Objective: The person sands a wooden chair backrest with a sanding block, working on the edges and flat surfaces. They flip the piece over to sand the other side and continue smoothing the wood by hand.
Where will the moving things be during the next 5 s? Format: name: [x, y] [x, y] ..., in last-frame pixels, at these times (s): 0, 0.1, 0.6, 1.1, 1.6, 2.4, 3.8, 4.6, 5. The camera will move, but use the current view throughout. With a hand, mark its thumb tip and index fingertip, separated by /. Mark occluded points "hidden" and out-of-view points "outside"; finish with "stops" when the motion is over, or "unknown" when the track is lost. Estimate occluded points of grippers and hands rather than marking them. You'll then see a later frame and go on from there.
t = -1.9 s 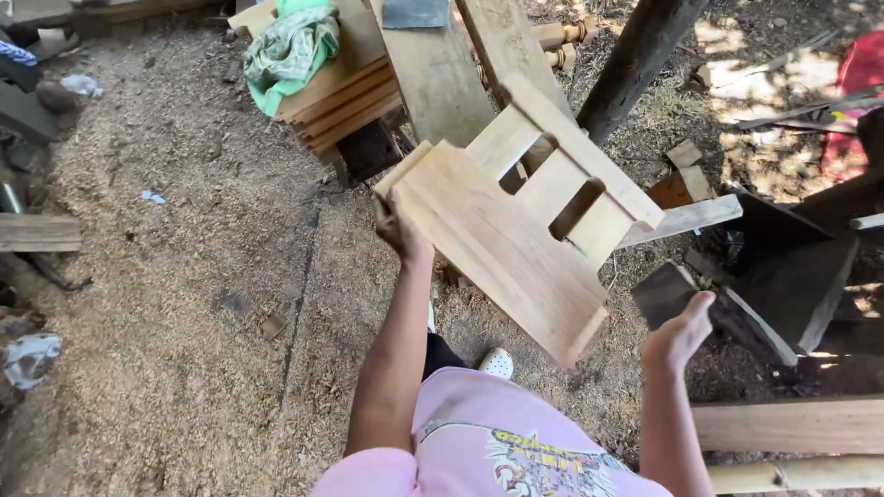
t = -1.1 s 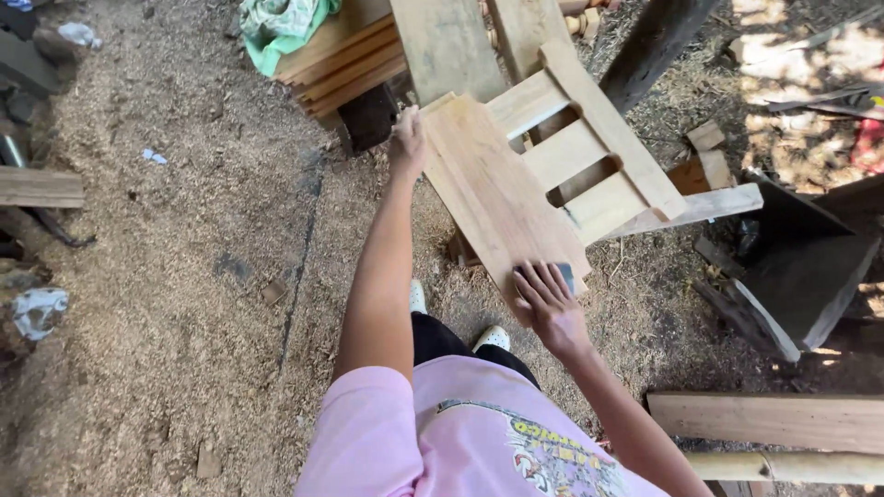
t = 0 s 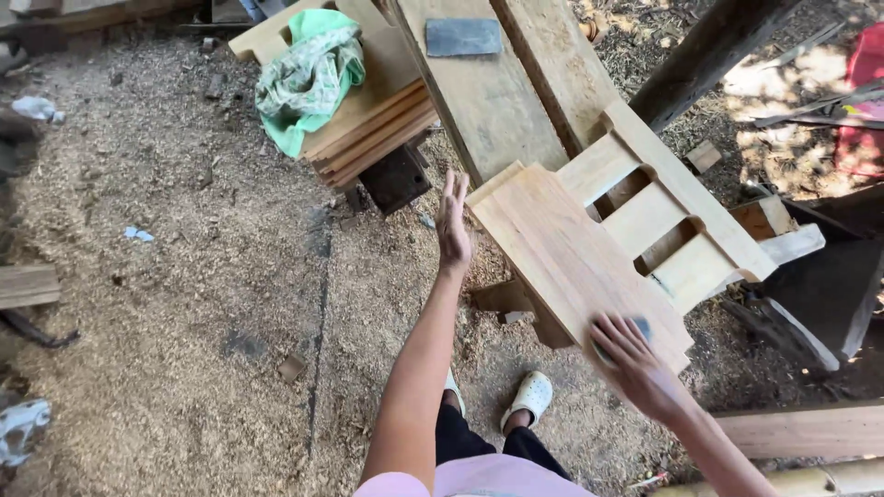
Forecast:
dark gray sandpaper pad: [624, 335] [640, 347] [552, 238] [538, 202] [651, 326] [677, 319] [619, 241] [606, 219] [594, 234]
left hand: [450, 202]/[452, 173] [434, 210]/[438, 183] [364, 423]/[373, 445] [385, 393]/[395, 395] [416, 451]/[423, 465] [430, 461]/[425, 455] [405, 398]/[408, 406] [405, 422]/[411, 429] [420, 449]/[418, 449]
right hand: [605, 365]/[585, 336] [615, 374]/[606, 337] [524, 266]/[509, 237] [513, 231]/[496, 209] [629, 350]/[610, 323] [643, 333]/[637, 303] [594, 257]/[578, 236] [576, 237]/[564, 214] [564, 255]/[552, 232]

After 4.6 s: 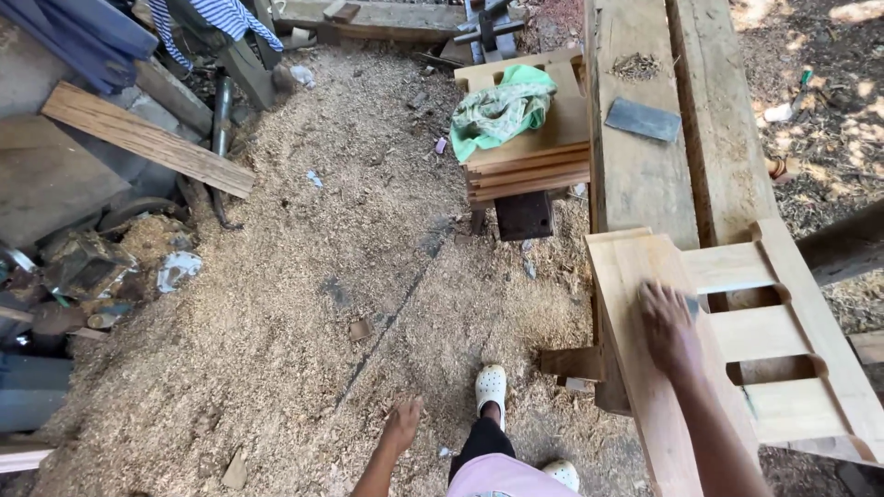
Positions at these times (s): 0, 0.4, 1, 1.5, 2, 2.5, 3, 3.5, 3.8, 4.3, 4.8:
dark gray sandpaper pad: [684, 306] [665, 312] [668, 400] [672, 244] [696, 385] [710, 414] [698, 339] [671, 473] [628, 311] [656, 439] [620, 298]
left hand: [416, 399]/[417, 412] [415, 432]/[412, 435] [401, 401]/[404, 417] [385, 394]/[387, 404] [384, 380]/[384, 387] [395, 397]/[396, 404] [397, 403]/[399, 413] [405, 431]/[403, 438] [408, 424]/[410, 427] [414, 419]/[413, 430] [402, 416]/[405, 417]
right hand: [647, 310]/[645, 286] [628, 318]/[625, 293] [630, 398]/[633, 368] [638, 243]/[643, 225] [640, 373]/[663, 346] [657, 408]/[677, 377] [656, 323]/[666, 305] [623, 473]/[630, 441] [589, 316]/[589, 295] [615, 452]/[613, 419] [585, 302]/[583, 272]

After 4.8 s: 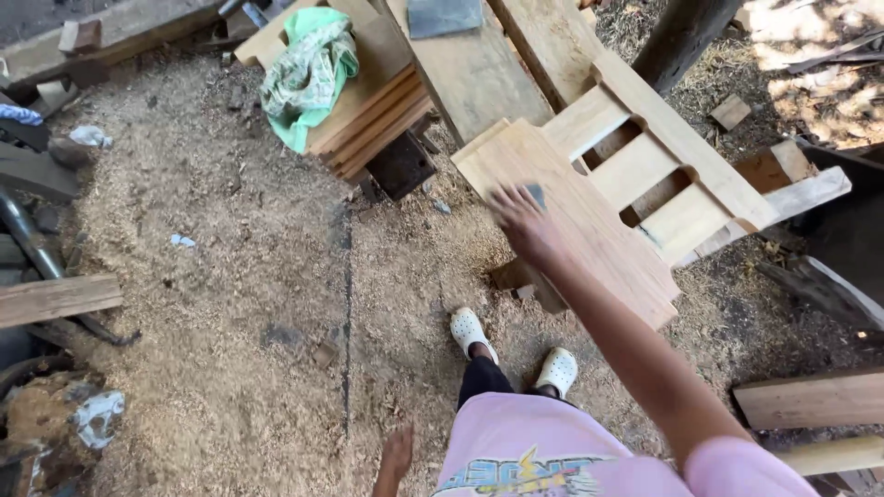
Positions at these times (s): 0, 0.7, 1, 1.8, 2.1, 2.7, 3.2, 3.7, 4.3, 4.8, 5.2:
dark gray sandpaper pad: [528, 197] [525, 136] [643, 259] [736, 212] [740, 214] [734, 214] [696, 156] [735, 164] [629, 79] [764, 201] [658, 105]
left hand: [412, 418]/[416, 414] [395, 275]/[407, 276] [451, 280]/[452, 273] [566, 211]/[533, 189] [566, 211]/[532, 190] [564, 213]/[531, 193] [576, 213]/[538, 191] [573, 212]/[537, 191] [585, 211]/[542, 190] stops
right hand: [501, 220]/[482, 195] [487, 153]/[485, 125] [644, 290]/[628, 273] [731, 236]/[728, 193] [741, 244]/[727, 196] [733, 239]/[724, 198] [695, 178]/[686, 139] [735, 181]/[724, 142] [630, 88]/[621, 69] [771, 215]/[758, 186] [656, 120]/[658, 86]

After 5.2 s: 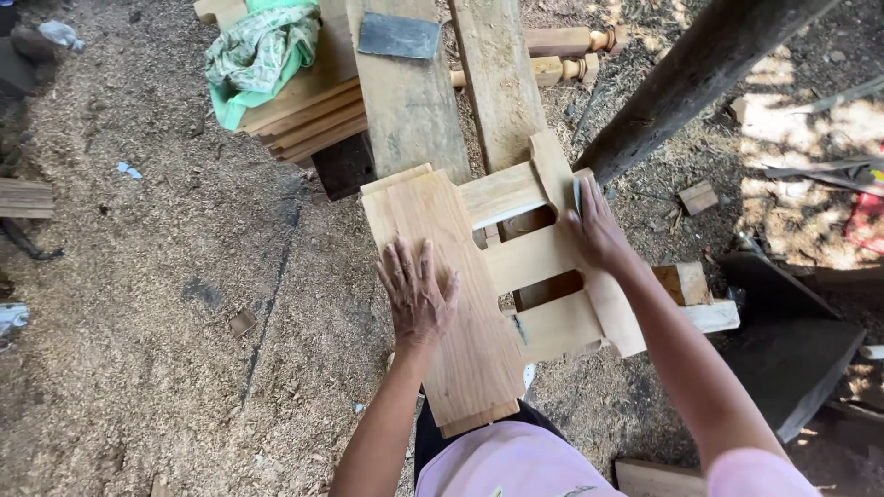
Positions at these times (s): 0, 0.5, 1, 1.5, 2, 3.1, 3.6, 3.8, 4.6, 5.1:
dark gray sandpaper pad: [579, 197] [568, 247] [551, 195] [566, 250] [532, 180] [532, 177] [532, 178] [513, 141] [518, 158] [523, 163]
right hand: [570, 212]/[587, 178] [560, 268]/[571, 226] [542, 218]/[553, 177] [561, 269]/[562, 228] [526, 203]/[535, 164] [525, 197]/[534, 159] [524, 194]/[534, 155] [507, 162]/[518, 126] [513, 179]/[518, 144] [520, 182]/[526, 145]

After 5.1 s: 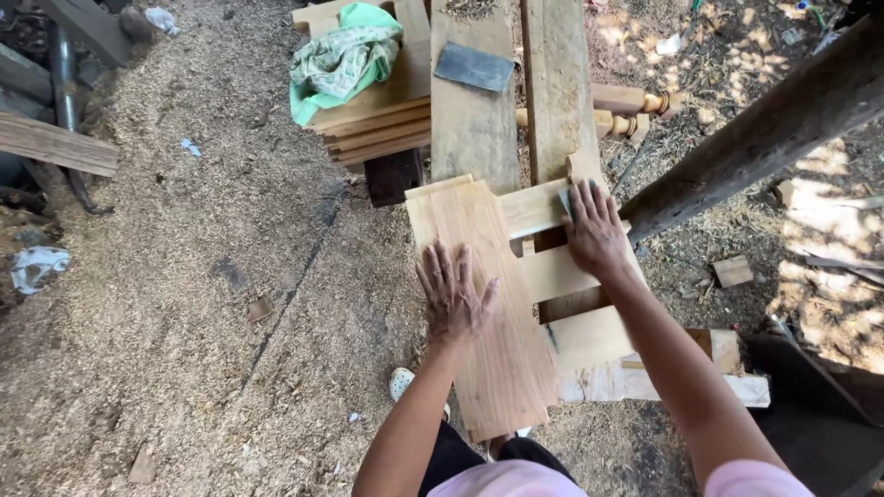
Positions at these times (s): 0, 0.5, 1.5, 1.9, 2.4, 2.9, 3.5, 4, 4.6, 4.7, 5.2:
slatted wooden chair backrest: [525, 282] [525, 284] [521, 284] [515, 281] [526, 278] [548, 294] [535, 298] [539, 298] stops
dark gray sandpaper pad: [572, 202] [584, 226] [589, 189] [621, 335] [601, 253] [588, 190] [628, 320] [570, 165] [652, 363] [634, 320] [591, 183]
left hand: [495, 278]/[460, 242] [496, 283]/[461, 246] [492, 283]/[459, 243] [488, 278]/[455, 240] [498, 277]/[466, 240] [510, 292]/[472, 259] [515, 300]/[461, 271] [519, 302]/[469, 274] [517, 300]/[467, 269] stops
right hand: [566, 218]/[577, 185] [576, 241]/[588, 208] [579, 204]/[588, 177] [612, 358]/[624, 319] [591, 272]/[609, 232] [580, 209]/[581, 171] [621, 341]/[628, 297] [554, 182]/[567, 143] [642, 389]/[650, 338] [631, 342]/[632, 297] [572, 196]/[581, 155]

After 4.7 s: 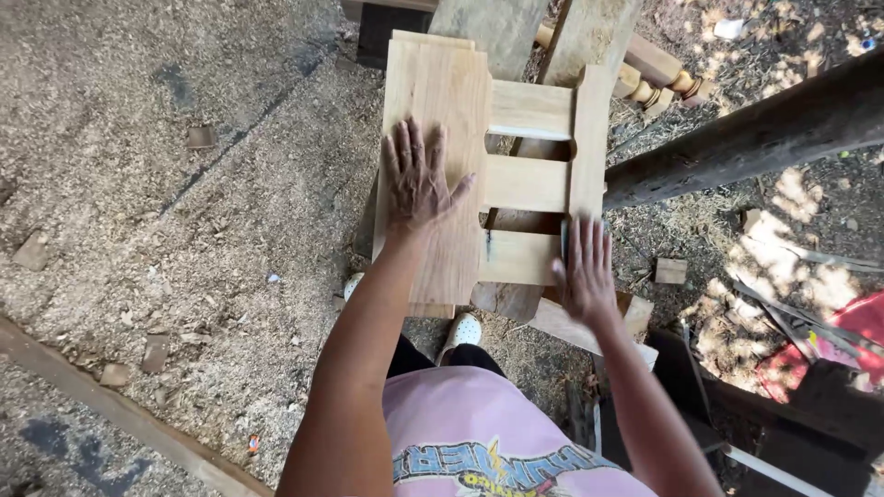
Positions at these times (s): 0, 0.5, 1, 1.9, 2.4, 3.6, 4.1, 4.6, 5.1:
dark gray sandpaper pad: [569, 242] [591, 97] [576, 255] [609, 246] [621, 114] [594, 87] [572, 238] [597, 86] [564, 254]
right hand: [557, 261]/[578, 220] [567, 99]/[595, 66] [557, 271]/[587, 234] [587, 258]/[614, 220] [602, 120]/[624, 90] [575, 92]/[601, 62] [558, 254]/[582, 214] [575, 96]/[605, 66] [543, 263]/[576, 230]

